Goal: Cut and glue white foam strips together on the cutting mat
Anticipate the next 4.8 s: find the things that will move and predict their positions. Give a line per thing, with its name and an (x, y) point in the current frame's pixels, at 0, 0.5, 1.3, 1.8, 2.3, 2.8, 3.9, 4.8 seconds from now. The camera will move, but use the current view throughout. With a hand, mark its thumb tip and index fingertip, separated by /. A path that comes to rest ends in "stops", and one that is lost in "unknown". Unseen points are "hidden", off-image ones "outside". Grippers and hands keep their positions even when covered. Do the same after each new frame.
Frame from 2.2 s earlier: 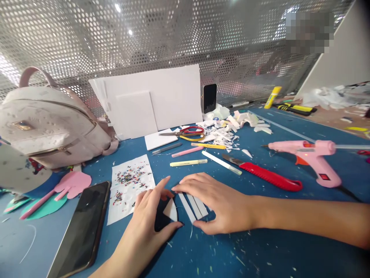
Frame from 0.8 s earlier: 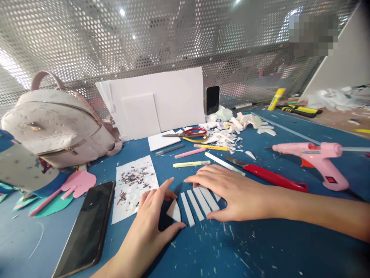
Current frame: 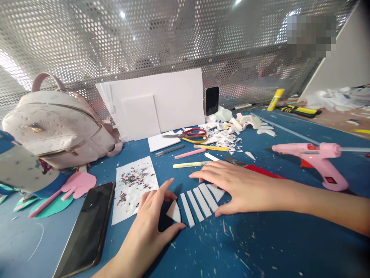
left hand: (176, 218)/(173, 182) (177, 220)/(174, 183) (175, 215)/(165, 179) (175, 215)/(170, 180) (178, 216)/(173, 180) (176, 217)/(176, 182) (176, 218)/(179, 185) (165, 210)/(174, 182)
right hand: (217, 215)/(192, 177) (221, 204)/(196, 176) (211, 203)/(212, 208) (222, 185)/(222, 191) (224, 183)/(227, 187) (224, 182)/(227, 188) (226, 186)/(229, 189) (228, 186)/(230, 190)

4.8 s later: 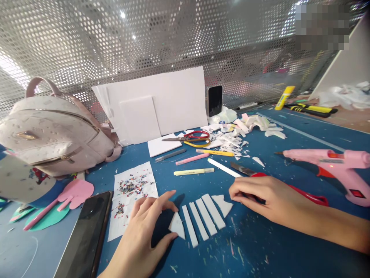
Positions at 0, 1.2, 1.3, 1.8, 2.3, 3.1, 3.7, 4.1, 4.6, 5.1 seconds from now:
left hand: (165, 224)/(174, 194) (177, 227)/(178, 206) (177, 228)/(177, 208) (174, 226)/(179, 210) (175, 227)/(182, 208) (175, 231)/(182, 203) (175, 233)/(183, 204) (177, 234)/(183, 204) (177, 227)/(182, 204) (170, 228)/(181, 202)

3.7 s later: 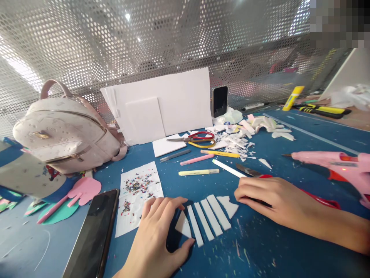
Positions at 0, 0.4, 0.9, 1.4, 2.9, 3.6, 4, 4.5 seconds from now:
left hand: (180, 232)/(188, 204) (182, 233)/(188, 204) (182, 227)/(188, 204) (175, 227)/(187, 202) (170, 220)/(200, 211) (176, 223)/(186, 224) (179, 227)/(189, 223) (176, 240)/(197, 220)

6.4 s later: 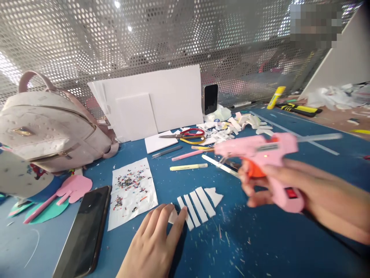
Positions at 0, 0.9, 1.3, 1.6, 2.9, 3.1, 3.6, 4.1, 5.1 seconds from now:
pink hot glue gun: hidden (219, 168) (215, 178) (210, 188) (210, 189) (209, 189) (210, 191) (210, 188) (212, 192)
left hand: (162, 236)/(185, 210) (157, 236)/(184, 209) (152, 239)/(178, 212) (151, 239)/(177, 216) (153, 237)/(177, 219) stops

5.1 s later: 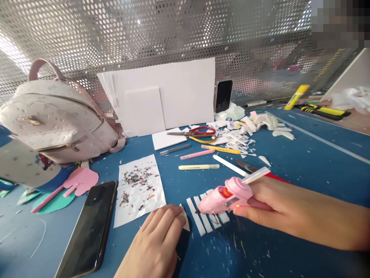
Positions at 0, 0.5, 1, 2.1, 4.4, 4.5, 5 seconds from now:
pink hot glue gun: (230, 197) (227, 195) hidden (231, 200) hidden (342, 160) (353, 163)

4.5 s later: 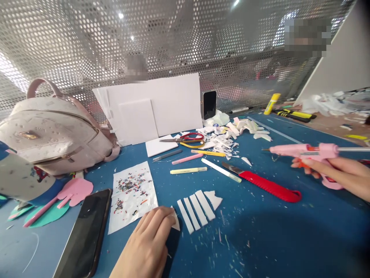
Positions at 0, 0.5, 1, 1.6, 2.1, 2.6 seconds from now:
pink hot glue gun: (309, 157) (311, 159) (314, 162) stops
left hand: (158, 237)/(180, 223) (154, 243)/(180, 225) (154, 245)/(180, 226) (156, 244)/(180, 228) stops

